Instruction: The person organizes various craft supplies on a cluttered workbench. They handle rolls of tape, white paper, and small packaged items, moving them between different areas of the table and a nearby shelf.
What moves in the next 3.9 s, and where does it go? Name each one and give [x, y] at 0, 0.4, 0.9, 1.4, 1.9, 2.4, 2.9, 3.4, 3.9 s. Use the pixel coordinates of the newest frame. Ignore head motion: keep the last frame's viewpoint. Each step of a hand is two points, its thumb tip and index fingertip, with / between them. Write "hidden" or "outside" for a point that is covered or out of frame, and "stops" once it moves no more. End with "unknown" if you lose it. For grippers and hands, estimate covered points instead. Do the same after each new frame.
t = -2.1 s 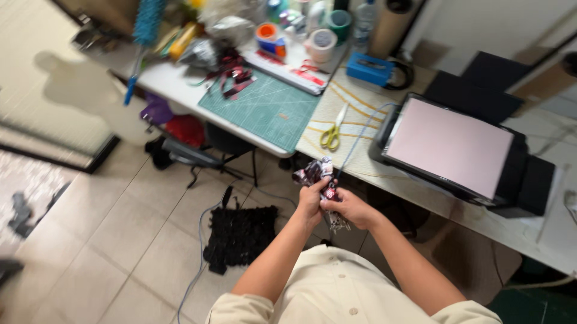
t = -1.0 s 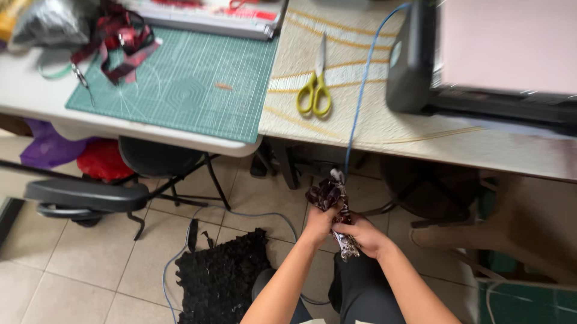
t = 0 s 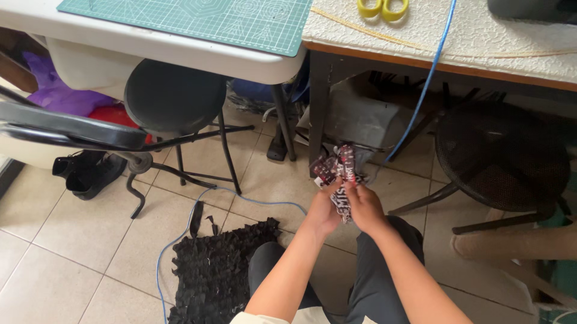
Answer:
bundle of patterned lanyards: [339, 177] [329, 174] [319, 178] [301, 169] [250, 5] outside outside outside outside
left hand: [337, 178]/[347, 177] [331, 178]/[342, 177] [326, 177]/[334, 174] [313, 166]/[317, 172] [260, 1]/[272, 16] outside outside outside outside
right hand: [348, 183]/[345, 188] [335, 186]/[340, 179] [338, 190]/[334, 181] [316, 189]/[318, 167] [332, 75]/[311, 79] outside/[273, 7] outside outside outside

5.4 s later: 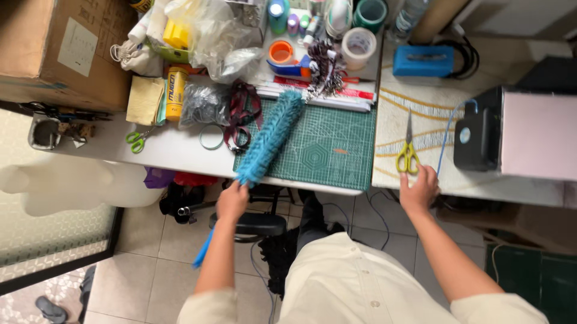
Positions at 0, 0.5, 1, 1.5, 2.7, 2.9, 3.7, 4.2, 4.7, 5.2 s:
blue microfiber duster: [265, 146] [321, 141] [292, 149] [306, 163] [327, 138] [376, 137] [340, 159] [175, 244] [56, 243] [75, 242]
yellow-handled scissors: [408, 148] [408, 148] [403, 152] [376, 220] [411, 242] [423, 224] [406, 141] [409, 154] [409, 154] hidden
left hand: [247, 184]/[243, 186] [285, 168]/[277, 170] [271, 183]/[265, 184] [276, 187]/[271, 184] [299, 172]/[291, 173] [335, 157]/[325, 158] [310, 197]/[304, 197] [195, 269]/[192, 272] [105, 280]/[106, 286] [105, 246]/[111, 253]
right hand: [402, 173]/[418, 160] [393, 164]/[413, 149] [383, 168]/[409, 158] [364, 232]/[381, 224] [394, 252]/[404, 248] [407, 236]/[425, 231] [395, 148]/[416, 141] [367, 175]/[383, 160] [287, 205]/[297, 187] [256, 212]/[260, 197]

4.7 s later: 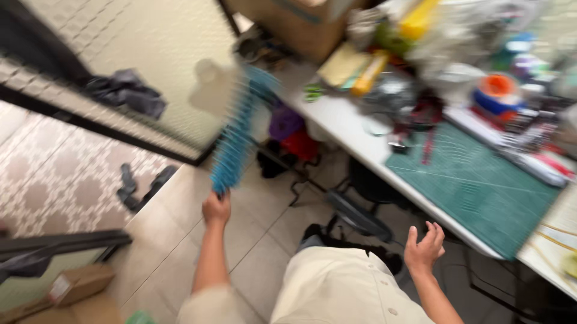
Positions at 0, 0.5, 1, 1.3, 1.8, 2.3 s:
blue microfiber duster: [234, 140] [224, 149] [228, 159] [227, 169] [215, 165] [213, 148]
metal stand with black legs: [284, 164] [284, 164] [284, 164] [284, 164] [268, 173] [275, 164]
left hand: [231, 187]/[225, 192] [224, 161]/[221, 168] [225, 179]/[223, 185] [221, 196]/[219, 203] [208, 187]/[206, 191] [211, 182]/[211, 182]
right hand: [411, 225]/[429, 216] [372, 212]/[383, 202] [305, 205]/[309, 193] [273, 184]/[277, 176] [244, 172]/[244, 164] [255, 167]/[254, 162]

